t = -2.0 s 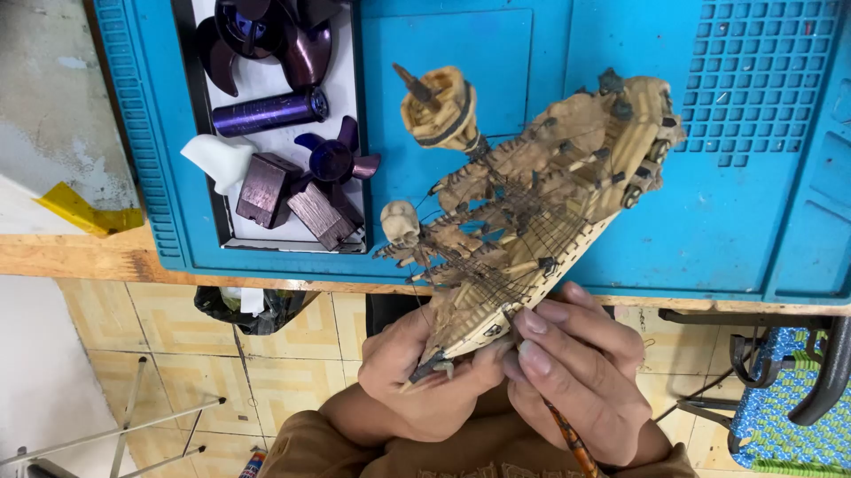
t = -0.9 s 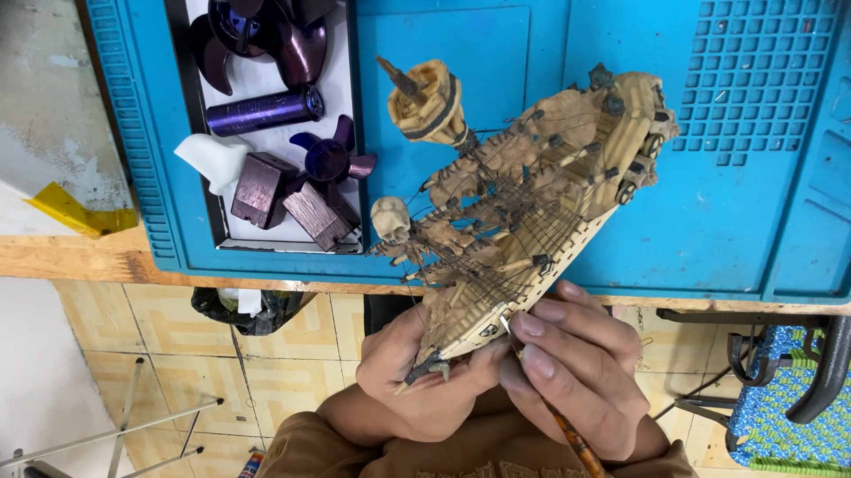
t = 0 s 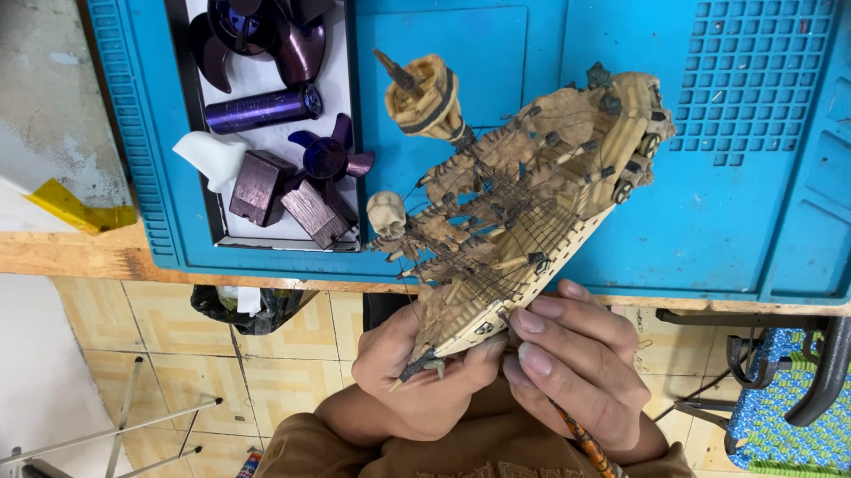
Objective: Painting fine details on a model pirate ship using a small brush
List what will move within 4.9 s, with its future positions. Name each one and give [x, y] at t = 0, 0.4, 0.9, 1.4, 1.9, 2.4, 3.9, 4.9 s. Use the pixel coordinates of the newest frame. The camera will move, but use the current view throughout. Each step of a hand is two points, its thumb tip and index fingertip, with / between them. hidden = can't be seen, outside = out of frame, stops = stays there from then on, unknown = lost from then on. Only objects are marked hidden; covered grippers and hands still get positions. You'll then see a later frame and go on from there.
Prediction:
model pirate ship: [525, 223] [527, 222] [526, 222] [539, 226] stops
small brush with orange patterned handle: [569, 422] [580, 418] [589, 420] [620, 439] [612, 413] [599, 398] [606, 393] [606, 395]
left hand: [500, 331]/[462, 296] [500, 329]/[466, 297] [501, 335]/[459, 295] [481, 336]/[453, 293] [474, 337]/[447, 282] stops
right hand: [508, 364]/[531, 355] [517, 378]/[539, 353] [525, 382]/[547, 355] [550, 404]/[595, 400] [539, 381]/[560, 359] [533, 371]/[547, 339] [541, 366]/[545, 343] [524, 351]/[548, 337]

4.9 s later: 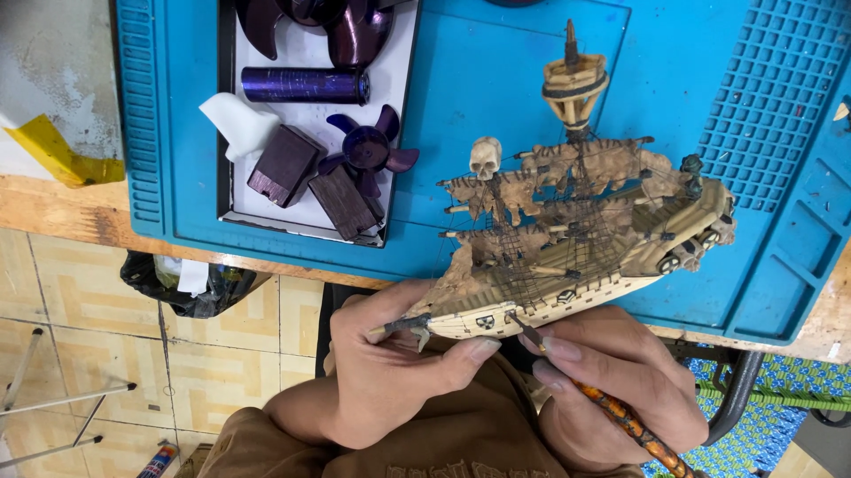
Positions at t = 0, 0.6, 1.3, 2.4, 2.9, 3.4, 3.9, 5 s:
model pirate ship: [566, 246] [569, 241] [568, 241] [599, 252] [600, 245] [598, 244] [598, 241] [595, 235]
small brush with orange patterned handle: [614, 408] [616, 404] [607, 406] [587, 370] [610, 371] [610, 375] [606, 373] [624, 391]
left hand: [489, 341]/[467, 291] [495, 338]/[470, 281] [495, 338]/[471, 282] [506, 334]/[471, 269] [509, 328]/[469, 264] [506, 327]/[471, 267] [507, 327]/[468, 265] [502, 318]/[466, 260]
right hand: [535, 361]/[562, 350] [536, 360]/[563, 343] [532, 359]/[562, 348] [573, 362]/[592, 341] [566, 333]/[556, 326] [585, 343]/[556, 318] [580, 337]/[552, 315] [623, 399]/[643, 369]

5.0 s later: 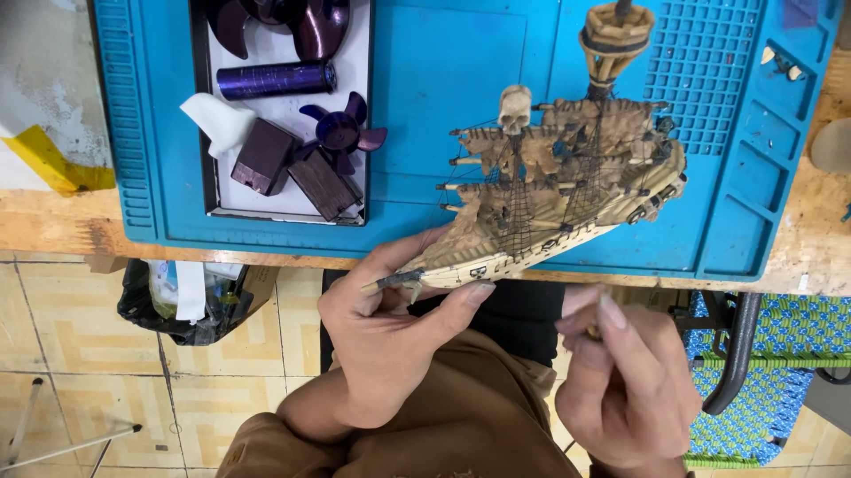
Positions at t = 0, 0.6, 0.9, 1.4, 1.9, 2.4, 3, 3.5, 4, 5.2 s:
model pirate ship: [552, 194] [547, 198] [549, 199] [555, 196] [557, 196] [554, 193] [548, 194] [535, 201] [533, 214] [529, 216]
small brush with orange patterned handle: [594, 332] [643, 441] [735, 404] [672, 316] [652, 309] [648, 311] [651, 299] [638, 345] [575, 389] [556, 396]
left hand: [478, 282]/[439, 233] [480, 285]/[438, 237] [484, 287]/[438, 239] [486, 284]/[447, 233] [482, 292]/[446, 232] [480, 288]/[443, 231] [476, 283]/[443, 231] [478, 295]/[438, 266] [485, 309]/[443, 287] [484, 316]/[440, 283]
right hand: [596, 341]/[607, 308] [676, 463]/[663, 441] [707, 411]/[673, 368] [591, 290]/[569, 283] [558, 281]/[556, 273] [552, 283]/[550, 273] [548, 281]/[542, 259] [550, 312]/[572, 292] [515, 337]/[551, 338] [495, 342]/[514, 328]

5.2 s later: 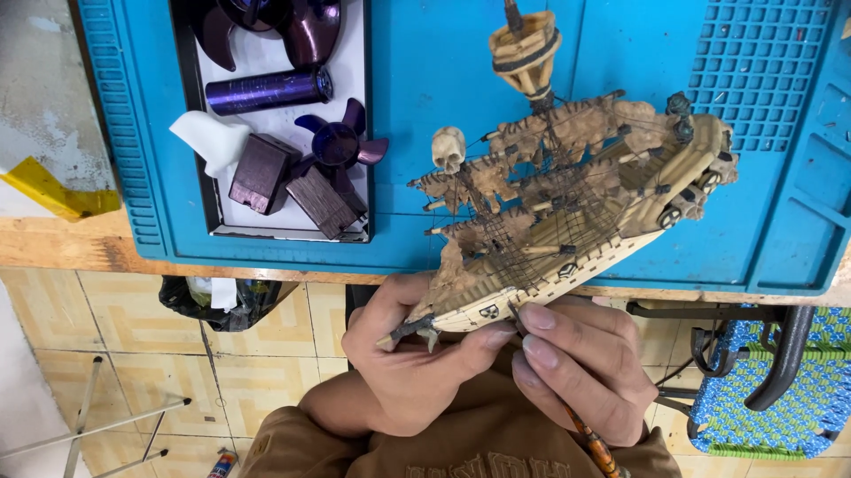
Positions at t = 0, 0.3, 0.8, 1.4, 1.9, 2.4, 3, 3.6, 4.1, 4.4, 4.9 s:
small brush with orange patterned handle: [580, 425] [575, 421] [570, 418] [569, 414] [563, 412] [565, 411] [569, 407] [578, 404] [573, 403] [582, 404] [572, 406]
right hand: [513, 359]/[534, 348] [513, 360]/[533, 344] [515, 355]/[535, 343] [517, 353]/[534, 340] [509, 352]/[531, 340] [509, 350]/[527, 338] [510, 349]/[529, 333] [528, 356]/[544, 339] [516, 355]/[537, 336] [534, 347]/[545, 334] [520, 355]/[535, 333]

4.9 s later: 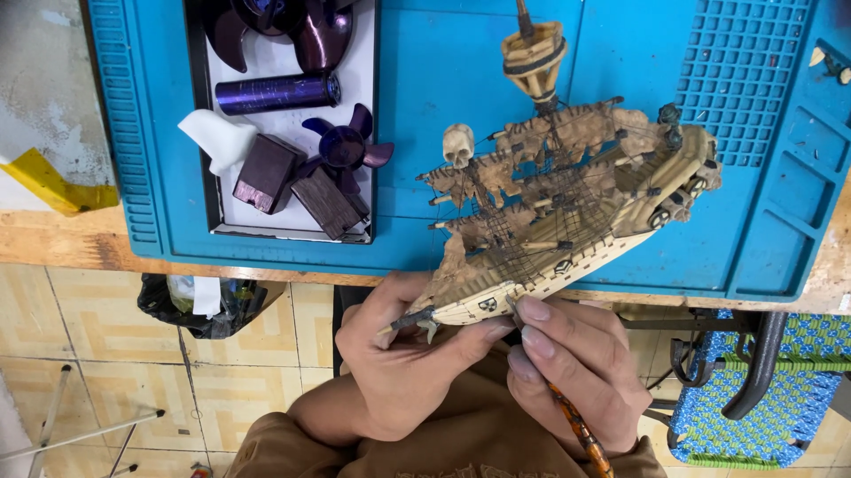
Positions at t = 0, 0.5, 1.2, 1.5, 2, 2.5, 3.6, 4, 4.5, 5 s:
small brush with orange patterned handle: [566, 406] [563, 404] [583, 403] [580, 400] [570, 402] [564, 405] [593, 399] [579, 401] stops
right hand: [516, 358]/[532, 336] [513, 356]/[528, 334] [522, 354]/[540, 337] [525, 349]/[541, 334] [517, 358]/[533, 333] [513, 350]/[536, 338] [550, 359]/[566, 342] [526, 356]/[545, 339] [528, 351]/[545, 334] [525, 361]/[538, 335]

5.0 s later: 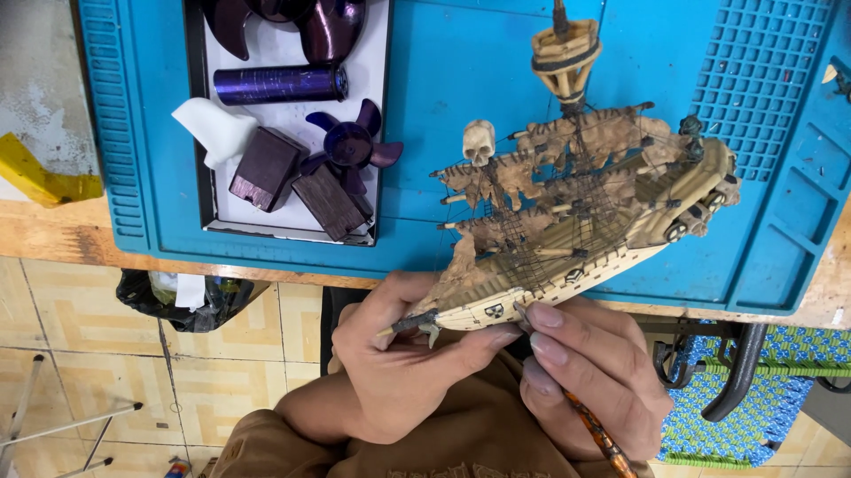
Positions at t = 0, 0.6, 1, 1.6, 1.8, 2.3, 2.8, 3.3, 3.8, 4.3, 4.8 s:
model pirate ship: [565, 228] [563, 226] [577, 231] [577, 231] [579, 232] [583, 233] [592, 237] [587, 254] [653, 280] [638, 267] [559, 219]
small brush with orange patterned handle: [584, 413] [593, 408] [600, 412] [598, 423] [596, 423] [607, 418] [620, 415] [676, 462] outside outside [596, 444]
left hand: [508, 334]/[458, 295] [509, 332]/[457, 298] [512, 337]/[457, 292] [507, 342]/[457, 292] [509, 343]/[462, 283] [510, 343]/[467, 275] [505, 336]/[465, 267] [508, 347]/[461, 300] [600, 404]/[541, 367] [574, 389]/[517, 344] [481, 320]/[452, 273]
right hand: [529, 371]/[545, 346] [535, 354]/[551, 342] [539, 371]/[556, 346] [531, 376]/[552, 356] [529, 380]/[550, 358] [548, 373]/[575, 358] [568, 385]/[586, 355] [652, 446]/[654, 402] outside/[689, 472] outside/[696, 454] [550, 410]/[558, 372]

